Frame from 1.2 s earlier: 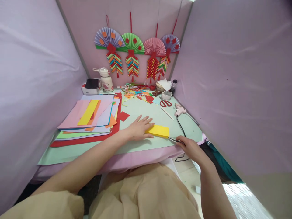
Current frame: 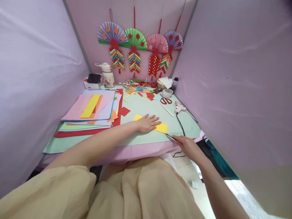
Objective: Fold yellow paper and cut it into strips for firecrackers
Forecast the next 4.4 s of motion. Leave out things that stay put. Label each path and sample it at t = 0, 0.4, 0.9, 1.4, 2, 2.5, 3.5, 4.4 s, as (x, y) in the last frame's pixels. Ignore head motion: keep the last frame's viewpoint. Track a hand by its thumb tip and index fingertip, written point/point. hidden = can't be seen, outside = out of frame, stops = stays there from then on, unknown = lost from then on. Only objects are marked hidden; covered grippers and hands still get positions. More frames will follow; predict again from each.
slim black and white knife: (174, 139) (171, 139) (169, 138) (165, 138) (179, 132) (180, 132) (168, 136) (162, 135)
right hand: (176, 141)/(170, 136) (174, 141)/(170, 137) (170, 140)/(168, 138) (168, 141)/(166, 141) (181, 136)/(180, 135) (182, 135)/(180, 133) (168, 136)/(167, 138) (165, 137)/(163, 139)

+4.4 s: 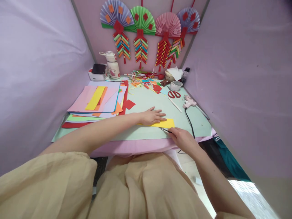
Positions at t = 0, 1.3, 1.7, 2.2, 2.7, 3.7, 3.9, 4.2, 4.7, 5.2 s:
yellow folded paper: (158, 123) (157, 123) (157, 122) (158, 121) (155, 128) (151, 117) (151, 118) (151, 118) (155, 117) (156, 116)
slim black and white knife: (168, 131) (145, 127) (134, 136) (160, 149) (182, 139) (182, 124) (181, 123) (180, 124) (184, 128) (183, 128)
left hand: (160, 122)/(167, 121) (159, 122)/(166, 121) (160, 122)/(167, 121) (160, 122)/(159, 121) (155, 134)/(159, 126) (149, 117)/(153, 115) (150, 117)/(152, 115) (150, 116)/(149, 117) (160, 113)/(155, 115) (161, 118)/(169, 121)
right hand: (171, 133)/(169, 135) (149, 130)/(148, 129) (142, 139)/(142, 140) (164, 153)/(161, 152) (184, 144)/(181, 141) (185, 127)/(183, 124) (184, 126)/(182, 124) (182, 126)/(180, 123) (188, 129)/(184, 129) (187, 130)/(183, 129)

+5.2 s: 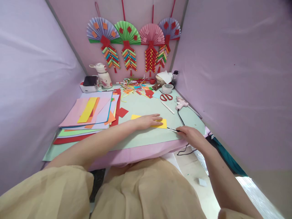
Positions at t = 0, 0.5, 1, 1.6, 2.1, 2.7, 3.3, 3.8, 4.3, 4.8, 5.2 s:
yellow folded paper: (149, 122) (149, 122) (149, 122) (150, 124) (151, 124) (150, 125) (151, 126) (150, 124) (147, 128) (148, 124) (148, 118)
slim black and white knife: (176, 130) (175, 131) (168, 132) (157, 132) (161, 132) (149, 134) (134, 141) (172, 148) (187, 139) (182, 128) (183, 128)
left hand: (154, 123)/(162, 125) (159, 127)/(165, 124) (160, 126)/(165, 124) (155, 123)/(161, 121) (153, 124)/(158, 120) (153, 123)/(158, 121) (152, 124)/(158, 120) (154, 138)/(152, 120) (144, 129)/(146, 128) (142, 124)/(146, 120) (141, 117)/(144, 115)
right hand: (180, 132)/(176, 132) (178, 133)/(175, 134) (169, 134)/(168, 135) (160, 134)/(161, 136) (164, 135)/(163, 136) (151, 136)/(153, 137) (138, 144)/(139, 144) (175, 151)/(171, 149) (190, 145)/(188, 140) (186, 132)/(183, 128) (185, 133)/(183, 128)

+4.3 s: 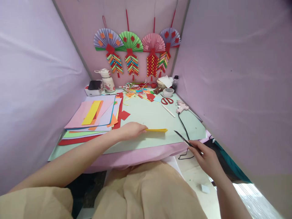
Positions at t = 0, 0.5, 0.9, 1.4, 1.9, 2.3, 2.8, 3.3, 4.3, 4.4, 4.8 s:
yellow folded paper: (148, 130) (149, 127) (149, 121) (147, 112) (145, 115) (144, 129) (144, 131) (144, 132) (149, 130) stops
slim black and white knife: (188, 142) (183, 131) (184, 131) (182, 132) (184, 132) (186, 130) (179, 132) (178, 136) (175, 139) (175, 138) (171, 138)
left hand: (145, 131)/(147, 131) (144, 127)/(147, 123) (143, 120)/(146, 118) (144, 110)/(144, 111) (146, 118)/(143, 120) (143, 133)/(145, 133) (141, 135)/(146, 136) (146, 128)/(142, 133) (161, 144)/(168, 130) (162, 144)/(168, 130) unknown
right hand: (190, 148)/(189, 143) (186, 135)/(184, 131) (186, 136)/(184, 131) (185, 137)/(183, 132) (185, 136)/(184, 132) (189, 134)/(186, 130) (186, 135)/(181, 132) (182, 137)/(177, 136) (181, 139)/(173, 137) (181, 139)/(173, 138) (175, 140)/(168, 138)

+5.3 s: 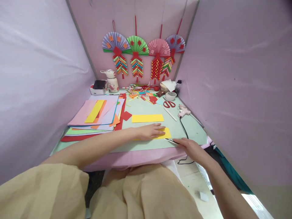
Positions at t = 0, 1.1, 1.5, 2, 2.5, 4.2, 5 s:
yellow folded paper: (152, 133) (152, 134) (152, 135) (154, 141) (148, 113) (118, 137) (148, 121)
slim black and white knife: (174, 142) (150, 143) (134, 150) (179, 155) (185, 144) (103, 104) (112, 101)
left hand: (160, 137)/(166, 134) (155, 135)/(161, 134) (154, 135)/(162, 133) (150, 149)/(151, 137) (142, 119)/(147, 114) (113, 136)/(121, 131) (147, 128)/(151, 122)
right hand: (179, 143)/(172, 140) (157, 148)/(151, 146) (143, 158)/(135, 150) (183, 162)/(178, 153) (187, 152)/(185, 143) (114, 107)/(115, 110) (157, 102)/(157, 104)

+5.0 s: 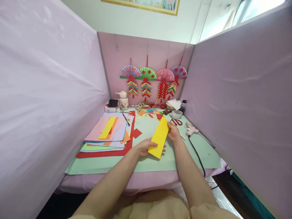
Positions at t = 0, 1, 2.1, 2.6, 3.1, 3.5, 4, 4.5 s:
yellow folded paper: (159, 138) (158, 133) (152, 124) (156, 127) (157, 125) (159, 122) (154, 124) (158, 127)
left hand: (159, 146)/(162, 139) (155, 145)/(156, 137) (152, 136)/(151, 131) (156, 136)/(156, 133) (160, 133)/(161, 129) (161, 132)/(163, 126) (160, 132)/(162, 131) (161, 134)/(161, 133)
right hand: (167, 121)/(167, 122) (170, 121)/(170, 123) (170, 121)/(167, 123) (157, 126)/(157, 121) (151, 129)/(157, 120) (150, 127)/(166, 115) (159, 124)/(166, 114) (158, 130)/(158, 130)

